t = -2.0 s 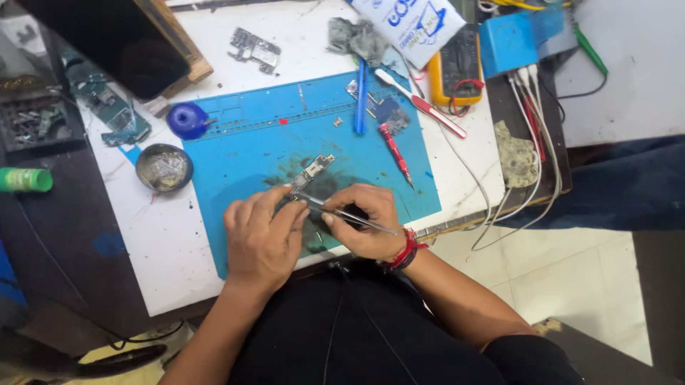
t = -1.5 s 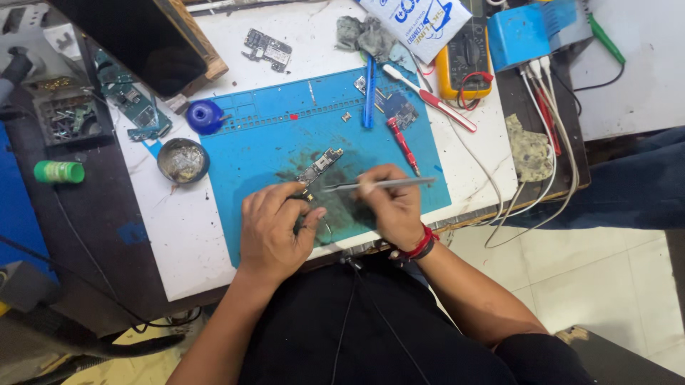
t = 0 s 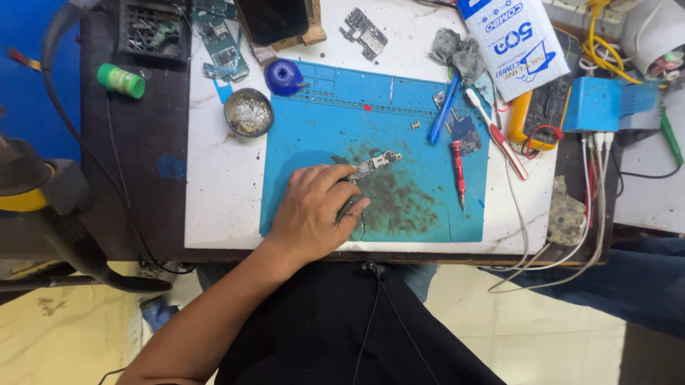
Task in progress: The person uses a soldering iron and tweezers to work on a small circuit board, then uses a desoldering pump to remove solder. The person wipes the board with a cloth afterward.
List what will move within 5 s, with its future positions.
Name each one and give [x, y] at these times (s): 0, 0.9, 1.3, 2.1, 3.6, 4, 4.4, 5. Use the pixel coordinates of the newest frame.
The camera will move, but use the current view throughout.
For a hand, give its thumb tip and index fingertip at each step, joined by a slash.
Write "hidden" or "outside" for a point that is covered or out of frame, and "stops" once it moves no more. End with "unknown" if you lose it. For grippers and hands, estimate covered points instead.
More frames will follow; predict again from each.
metal tweezers: hidden [473, 212] [488, 187] [509, 207] [533, 193] [488, 203] [434, 193] [413, 195]
silver flex cable package: hidden [391, 204] [390, 198] [409, 209] [460, 151] [575, 84] stops
left hand: [364, 205]/[355, 193] [354, 189]/[364, 203] [351, 207]/[361, 218] [372, 234]/[376, 229] [365, 216]/[362, 195] [362, 203]/[350, 167] [358, 189]/[358, 158] [364, 192]/[361, 173]
right hand: [545, 171]/[549, 151] [444, 205]/[450, 184] [429, 203]/[451, 166] [458, 208]/[473, 177] [512, 179]/[501, 182] [518, 182]/[477, 170] [422, 187]/[421, 179] [396, 188]/[403, 177]

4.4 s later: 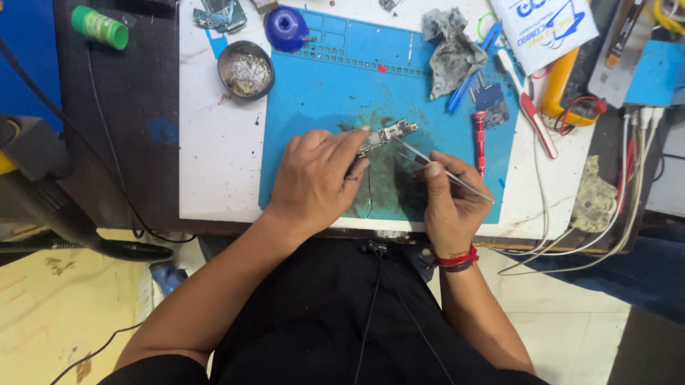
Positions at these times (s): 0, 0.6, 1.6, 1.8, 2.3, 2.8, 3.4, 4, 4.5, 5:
metal tweezers: [447, 173] [424, 175] [420, 177] [420, 178] [419, 179] [416, 178] [413, 195] [170, 300] [137, 239] [265, 156]
grey corded soldering iron: hidden hidden hidden hidden hidden hidden hidden hidden [406, 128] [387, 132]
left hand: [363, 165]/[365, 130] [370, 169]/[367, 148] [371, 169]/[361, 161] [372, 170]/[362, 161] [370, 169]/[361, 161] [371, 168]/[360, 162] [367, 180]/[377, 151] [241, 288]/[223, 268] [226, 232]/[208, 210] [318, 172]/[312, 156]
right hand: [434, 166]/[433, 156] [405, 166]/[414, 154] [402, 165]/[410, 155] [399, 168]/[408, 157] [399, 166]/[408, 155] [397, 165]/[405, 156] [384, 182]/[401, 176] outside [359, 162]/[376, 132] [355, 179]/[368, 143]

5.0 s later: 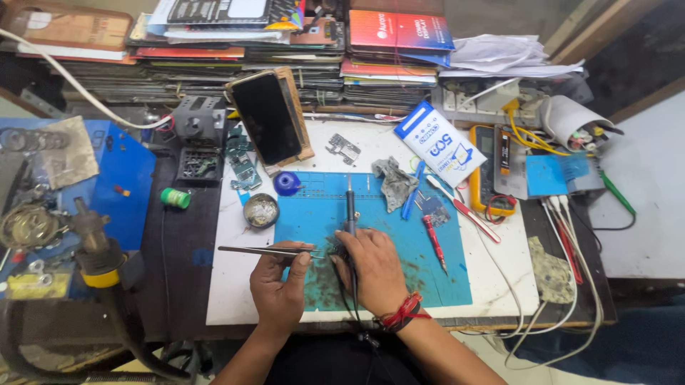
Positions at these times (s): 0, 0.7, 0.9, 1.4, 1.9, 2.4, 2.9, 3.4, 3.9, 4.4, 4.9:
metal tweezers: [268, 251] [279, 240] [284, 238] [294, 243] stops
grey corded soldering iron: [351, 222] [387, 264] [380, 267] [377, 266] [379, 267] [379, 267] [380, 267] [381, 266] [383, 266] [384, 267] [391, 260]
left hand: [306, 258]/[301, 247] [314, 238]/[310, 237] [314, 237]/[310, 236] [320, 240]/[315, 240] stops
right hand: [335, 259]/[339, 231] [373, 258]/[376, 252] [360, 259]/[362, 253] [354, 257]/[357, 250] [354, 257]/[357, 250] [355, 257]/[357, 250] [355, 256]/[357, 249] [356, 256]/[358, 249] [357, 255]/[361, 249] [359, 254]/[364, 250] [370, 249]/[375, 244]

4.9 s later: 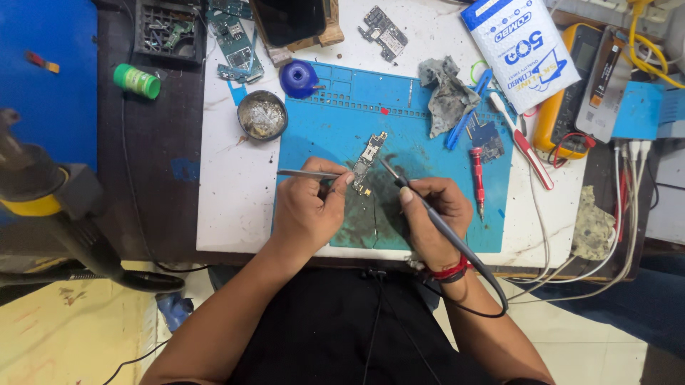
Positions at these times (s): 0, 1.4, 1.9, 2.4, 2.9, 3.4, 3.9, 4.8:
metal tweezers: [314, 174] [296, 173] [302, 174] [313, 174] stops
small narrow circuit board: [366, 163] [369, 178] stops
grey corded soldering iron: [430, 212] [415, 215] [410, 212] [413, 223] [410, 223] stops
left hand: [349, 175]/[341, 174] [340, 172]/[335, 162] [344, 172]/[339, 166] [347, 172]/[340, 171] stops
right hand: [407, 194]/[414, 189] [393, 183]/[404, 162] [393, 198]/[414, 170] [381, 199]/[388, 194] [380, 203]/[385, 197] [379, 202]/[386, 195] stops

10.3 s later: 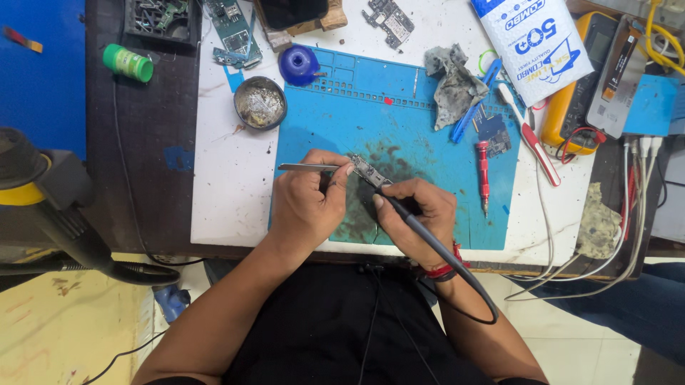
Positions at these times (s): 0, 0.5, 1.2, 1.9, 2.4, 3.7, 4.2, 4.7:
metal tweezers: [315, 167] [314, 167] [313, 165] [304, 169] [278, 164] [310, 169] [320, 171] [320, 171]
small narrow circuit board: [370, 174] [370, 174] [370, 174] [369, 178] [361, 164] [364, 170] stops
grey corded soldering iron: [412, 221] [412, 220] [436, 198] [429, 217] [383, 233] [431, 217] [422, 216] [422, 218]
left hand: [348, 165]/[341, 164] [348, 166]/[341, 165] [347, 166]/[342, 165] [343, 167]/[337, 163] [327, 158]/[319, 150] [350, 169]/[341, 170] [356, 171]/[346, 170] [356, 171]/[347, 170]
right hand: [379, 196]/[386, 190] [379, 194]/[388, 187] [405, 171]/[412, 166] [397, 193]/[396, 182] [352, 202]/[369, 191] [399, 194]/[409, 186] [392, 199]/[398, 192] [391, 201]/[397, 193]

